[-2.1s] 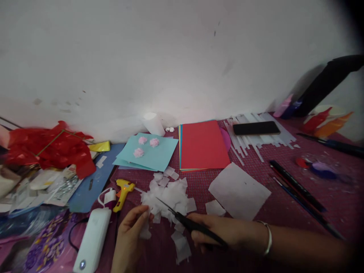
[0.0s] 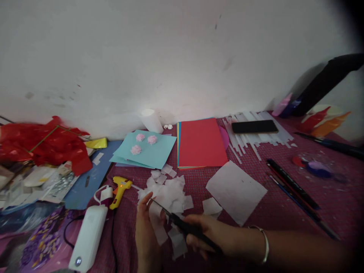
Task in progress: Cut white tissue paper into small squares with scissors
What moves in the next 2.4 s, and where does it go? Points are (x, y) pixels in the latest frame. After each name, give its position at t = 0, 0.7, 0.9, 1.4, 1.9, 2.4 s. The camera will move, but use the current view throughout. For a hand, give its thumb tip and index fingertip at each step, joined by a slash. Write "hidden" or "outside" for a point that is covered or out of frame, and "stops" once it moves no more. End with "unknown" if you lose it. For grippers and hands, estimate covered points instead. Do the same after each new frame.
black-handled scissors: (184, 227) (192, 225) (187, 227) (186, 226) (190, 219) (183, 223)
white tissue paper strip: (158, 221) (152, 209) (155, 217) (153, 215) (147, 206) (154, 209)
left hand: (150, 202)/(154, 195) (155, 210)/(154, 207) (159, 216)/(158, 213) (157, 214)/(156, 210) (150, 210)/(149, 209) (160, 211)/(159, 215)
right hand: (183, 245)/(180, 236) (200, 239)/(194, 236) (192, 253)/(184, 237) (186, 246)/(179, 230) (194, 232)/(190, 231) (185, 245)/(181, 233)

